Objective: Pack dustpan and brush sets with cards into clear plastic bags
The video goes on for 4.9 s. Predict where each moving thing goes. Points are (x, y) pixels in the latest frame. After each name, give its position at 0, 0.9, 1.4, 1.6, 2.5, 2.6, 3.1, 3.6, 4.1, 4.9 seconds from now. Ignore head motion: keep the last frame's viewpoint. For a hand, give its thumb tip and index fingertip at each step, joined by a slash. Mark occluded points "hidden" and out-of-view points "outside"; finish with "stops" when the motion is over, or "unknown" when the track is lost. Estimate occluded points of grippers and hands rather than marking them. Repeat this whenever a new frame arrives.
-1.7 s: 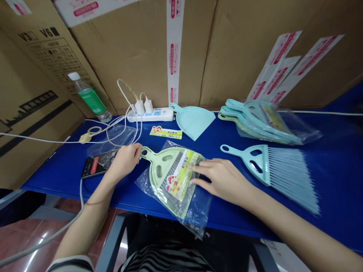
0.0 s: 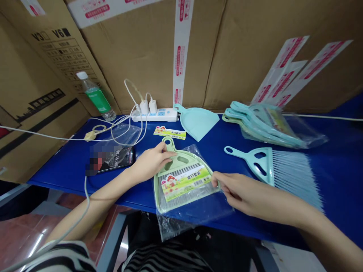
bagged green dustpan and brush set: (183, 178) (186, 170) (186, 171) (187, 171) (188, 167) (188, 167) (188, 166) stops
left hand: (168, 159)/(175, 156) (164, 213)/(183, 197) (165, 190)/(168, 194) (165, 185)/(164, 191) (163, 171)/(164, 176) (162, 170)/(164, 174) (165, 171)/(168, 175) (179, 185)/(188, 177) (181, 188)/(188, 182) (173, 182)/(177, 174)
right hand: (225, 189)/(222, 194) (219, 221)/(204, 182) (216, 194)/(213, 200) (214, 193)/(211, 198) (215, 180)/(215, 174) (216, 178)/(214, 173) (216, 178)/(208, 176) (205, 184)/(192, 175) (218, 181)/(198, 171) (218, 182)/(205, 174)

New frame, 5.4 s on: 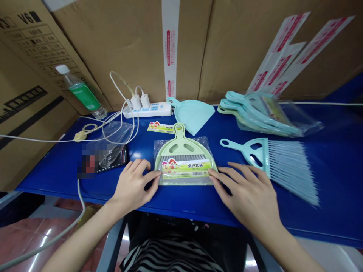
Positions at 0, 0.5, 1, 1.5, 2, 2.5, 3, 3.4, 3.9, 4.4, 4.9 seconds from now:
bagged green dustpan and brush set: (184, 160) (184, 162) (184, 163) (184, 167) stops
left hand: (157, 174)/(159, 174) (155, 169)/(154, 175) (155, 166)/(156, 167) (155, 170)/(156, 170) (156, 169)/(155, 171) stops
right hand: (213, 172)/(210, 172) (212, 174)/(216, 185) (216, 175)/(211, 176) (214, 176)/(213, 178) (215, 177)/(211, 178) (217, 179)/(210, 178) (217, 180)/(210, 177) (215, 179)/(210, 178) stops

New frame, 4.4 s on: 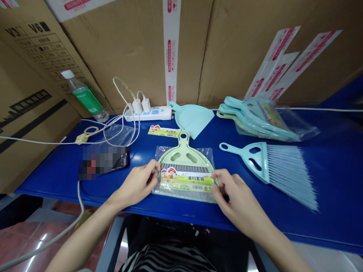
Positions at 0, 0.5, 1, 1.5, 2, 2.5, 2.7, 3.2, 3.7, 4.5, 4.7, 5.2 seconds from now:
left hand: (155, 174)/(158, 176) (156, 175)/(158, 176) (155, 175)/(158, 176) (155, 175)/(157, 176) (155, 177)/(157, 177) (154, 177)/(156, 177) (153, 176)/(157, 176) (158, 154)/(161, 156) (165, 154)/(169, 154) (172, 150)/(179, 144) (169, 151)/(176, 145) (165, 154)/(170, 153)
right hand: (215, 182)/(210, 182) (214, 181)/(209, 182) (215, 182)/(210, 181) (215, 182)/(210, 182) (215, 182)/(209, 182) (215, 179)/(211, 180) (215, 176)/(212, 177) (216, 155)/(208, 159) (205, 155)/(199, 154) (208, 154)/(192, 151) (208, 153)/(194, 148) (206, 162)/(193, 148)

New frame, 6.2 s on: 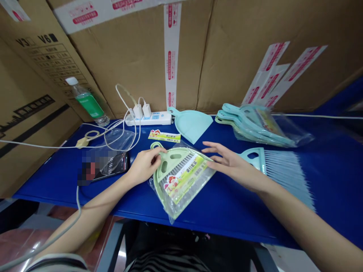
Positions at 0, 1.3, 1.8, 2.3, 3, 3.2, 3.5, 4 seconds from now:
bagged green dustpan and brush set: (181, 175) hidden hidden (257, 112) (263, 116) stops
light blue dustpan: (192, 124) (192, 124) (192, 124) (192, 124) (192, 124) (192, 124) (194, 124) (188, 147)
light blue hand brush: (268, 165) (268, 165) (268, 165) (268, 165) (268, 165) (268, 165) (284, 190) (271, 192)
left hand: (158, 158)/(167, 155) (178, 182)/(172, 177) (173, 196)/(174, 192) (176, 184)/(176, 183) (179, 176)/(177, 174) (173, 153)/(179, 154) (180, 136)/(183, 140) (186, 166)/(192, 171)

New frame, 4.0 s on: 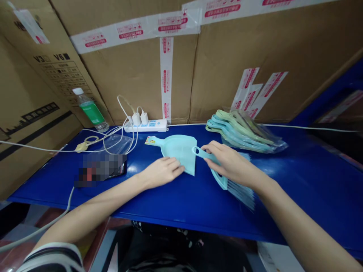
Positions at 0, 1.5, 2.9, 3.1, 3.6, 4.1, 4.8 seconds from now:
light blue dustpan: (179, 151) (187, 179) (177, 186) stops
light blue hand brush: (228, 178) (176, 175) (167, 178) (168, 178) (171, 178) (171, 176) (171, 175)
yellow-green printed label card: (151, 141) (151, 141) (166, 138) (189, 140) (195, 171) (187, 182) (188, 185)
left hand: (178, 169)/(183, 174) (164, 160)/(167, 164) (150, 171)/(157, 174) (150, 171)/(156, 173) (151, 170)/(157, 173) (152, 170)/(157, 173) (150, 167)/(158, 168)
right hand: (205, 157)/(198, 154) (175, 176)/(165, 162) (178, 133)/(175, 134) (194, 126)/(193, 128) (195, 149)/(195, 148) (191, 158)/(188, 159) (189, 171)/(182, 157)

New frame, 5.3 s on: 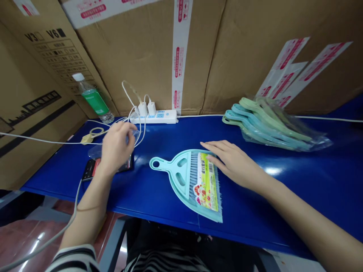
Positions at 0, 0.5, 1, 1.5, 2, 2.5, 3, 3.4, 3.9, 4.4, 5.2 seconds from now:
light blue dustpan: (194, 181) (194, 181) (204, 177) (207, 176) (215, 171) (251, 172) (227, 178) (227, 175) (230, 175) (210, 180) (199, 177)
light blue hand brush: (189, 175) (190, 176) (199, 172) (202, 170) (209, 166) (240, 163) (217, 172) (219, 168) (221, 169) (204, 173) (195, 171)
yellow-green printed label card: (206, 182) (206, 182) (217, 178) (219, 178) (229, 174) (270, 174) (242, 180) (242, 176) (247, 177) (226, 182) (213, 181)
clear plastic bag: (113, 144) (117, 143) (117, 142) (117, 142) (139, 168) (162, 180) (166, 175) (166, 170) (172, 173) (181, 176) (184, 175)
left hand: (131, 134)/(138, 133) (128, 145)/(124, 147) (124, 146)/(124, 147) (124, 146)/(124, 150) (150, 151)/(147, 157) (171, 169)/(168, 175) (174, 160)/(170, 167) (140, 140)/(144, 139) (146, 150)/(153, 147) (161, 155)/(164, 147) (163, 154)/(163, 148)
right hand: (205, 155)/(196, 146) (203, 149)/(201, 157) (213, 145)/(210, 153) (215, 144)/(209, 151) (220, 141)/(217, 148) (244, 129)/(244, 139) (222, 142)/(220, 152) (223, 141)/(221, 150) (224, 139)/(226, 150) (217, 145)/(218, 151) (214, 145)/(206, 152)

